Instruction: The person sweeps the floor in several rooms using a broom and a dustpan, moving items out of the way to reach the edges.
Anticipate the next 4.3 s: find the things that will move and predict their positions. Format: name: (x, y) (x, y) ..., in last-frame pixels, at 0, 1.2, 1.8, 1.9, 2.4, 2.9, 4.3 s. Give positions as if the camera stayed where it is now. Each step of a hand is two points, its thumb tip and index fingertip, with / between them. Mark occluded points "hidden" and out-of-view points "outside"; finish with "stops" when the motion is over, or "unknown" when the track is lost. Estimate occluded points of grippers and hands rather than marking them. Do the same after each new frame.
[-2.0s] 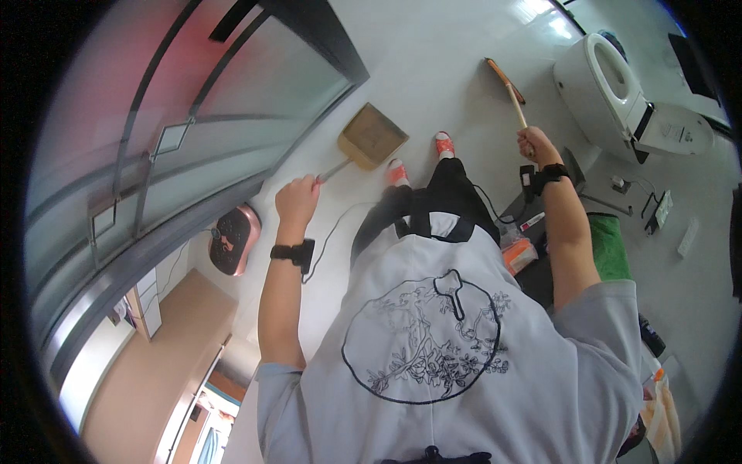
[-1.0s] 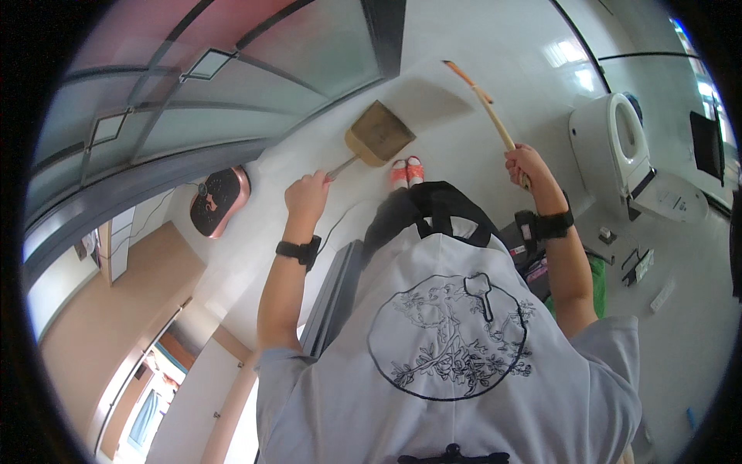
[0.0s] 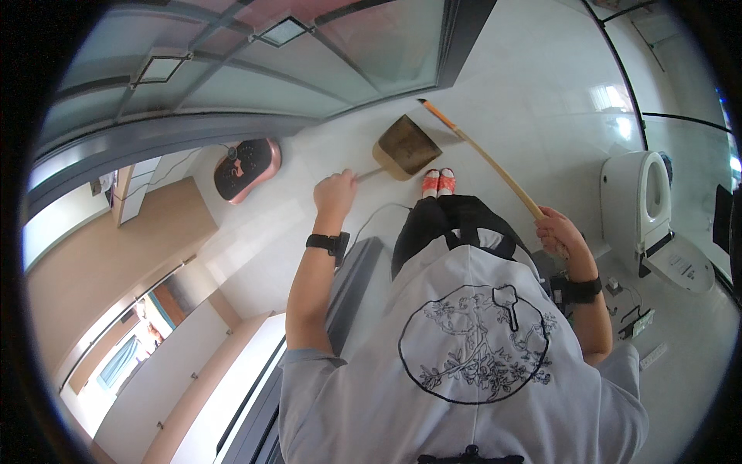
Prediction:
orange broom with wooden handle: (485, 154) (518, 166) (563, 200) (575, 212) (544, 203) (487, 238) (501, 231)
tan long-handled dustpan: (403, 150) (474, 138) (472, 153) (477, 155) (487, 153) (439, 182) (443, 177)
left hand: (354, 180)/(348, 183) (428, 161)/(417, 157) (424, 169)/(416, 162) (426, 171)/(418, 165) (434, 172)/(428, 165) (369, 212)/(367, 199) (383, 195)/(379, 187)
right hand: (539, 221)/(534, 212) (508, 238)/(513, 229) (545, 249)/(547, 248) (556, 243)/(557, 245) (514, 247)/(523, 241) (474, 306)/(477, 291) (467, 283)/(472, 278)

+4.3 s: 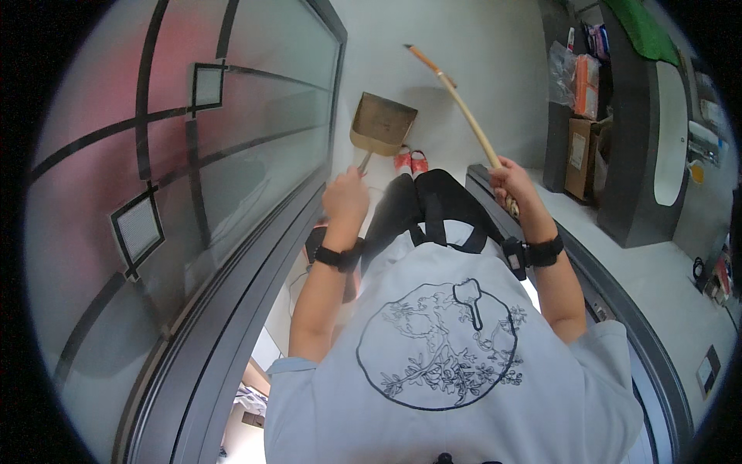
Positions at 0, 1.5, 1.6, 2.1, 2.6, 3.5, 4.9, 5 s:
orange broom with wooden handle: (463, 108) (482, 100) (493, 93) (460, 131) (458, 127) (438, 162) (445, 156) (446, 155)
tan long-handled dustpan: (381, 126) (378, 129) (382, 131) (392, 137) (389, 146) (385, 158) (391, 138) (390, 137)
left hand: (361, 183)/(353, 180) (331, 193)/(325, 190) (336, 195)/(330, 193) (363, 191)/(358, 189) (359, 201)/(358, 199) (361, 206)/(357, 206) (352, 188)/(343, 187) (350, 187)/(342, 186)
right hand: (490, 171)/(491, 164) (488, 136)/(492, 137) (495, 132)/(499, 132) (475, 184)/(476, 178) (489, 169)/(495, 171) (473, 203)/(472, 193) stops

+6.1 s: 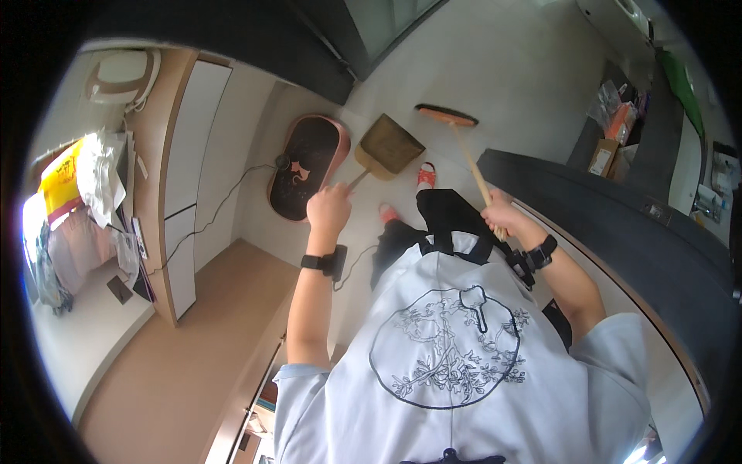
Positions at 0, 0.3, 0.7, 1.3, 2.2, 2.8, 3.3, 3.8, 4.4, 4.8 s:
orange broom with wooden handle: (470, 158) (440, 175) (443, 137) (416, 209) (444, 129) (348, 288) (417, 191) (390, 278) (397, 241) (388, 260)
tan long-handled dustpan: (387, 150) (372, 162) (348, 207) (343, 235) (342, 209) (310, 298) (328, 288) (333, 301) (331, 312) (327, 317)
left hand: (346, 193)/(344, 189) (342, 206)/(342, 204) (335, 265)/(339, 255) (351, 256)/(351, 253) (323, 250)/(322, 248) (300, 337)/(300, 334) (311, 339)/(308, 338) (322, 333)/(320, 332) (323, 340)/(322, 340) (327, 338)/(327, 338)
right hand: (482, 217)/(484, 202) (485, 218)/(484, 210) (468, 170)/(470, 165) (462, 251)/(461, 233) (459, 172)/(461, 165) (410, 322)/(408, 305) (440, 229)/(442, 221) (433, 310)/(430, 291) (425, 273)/(425, 260) (427, 294)/(424, 274)

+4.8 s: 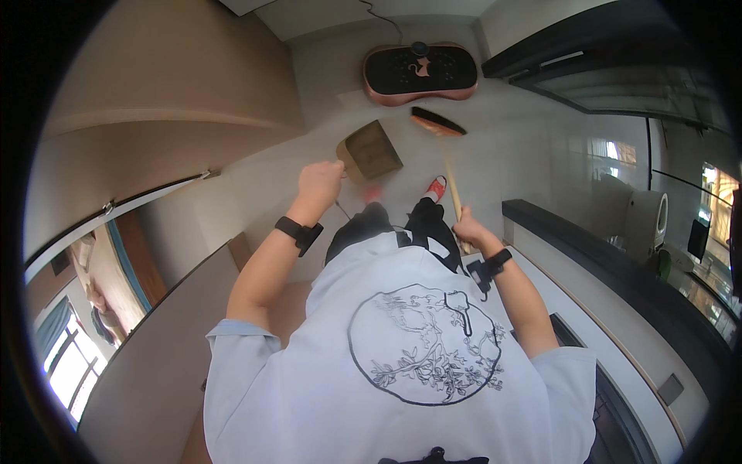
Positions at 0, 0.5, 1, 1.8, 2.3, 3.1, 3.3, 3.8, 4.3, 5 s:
orange broom with wooden handle: (450, 169) (420, 180) (479, 157) (496, 171) (522, 180) (532, 183) (558, 181) (481, 165) (549, 154) (499, 179)
tan long-handled dustpan: (368, 153) (351, 152) (353, 143) (368, 137) (386, 127) (404, 128) (414, 120) (391, 111) (398, 107) (385, 111)
left hand: (337, 174)/(336, 173) (323, 180)/(325, 179) (305, 184)/(305, 181) (292, 166)/(288, 161) (303, 150)/(299, 146) (330, 159)/(323, 155) (344, 144)/(338, 143) (334, 149)/(328, 147) (319, 129)/(314, 126) (311, 126)/(304, 122)
right hand: (455, 225)/(462, 208) (466, 243)/(464, 231) (476, 206)/(481, 201) (514, 228)/(515, 228) (511, 211)/(516, 214) (533, 224)/(536, 229) (551, 211)/(554, 217) (487, 220)/(493, 215) (536, 194)/(538, 193) (494, 230)/(493, 227)

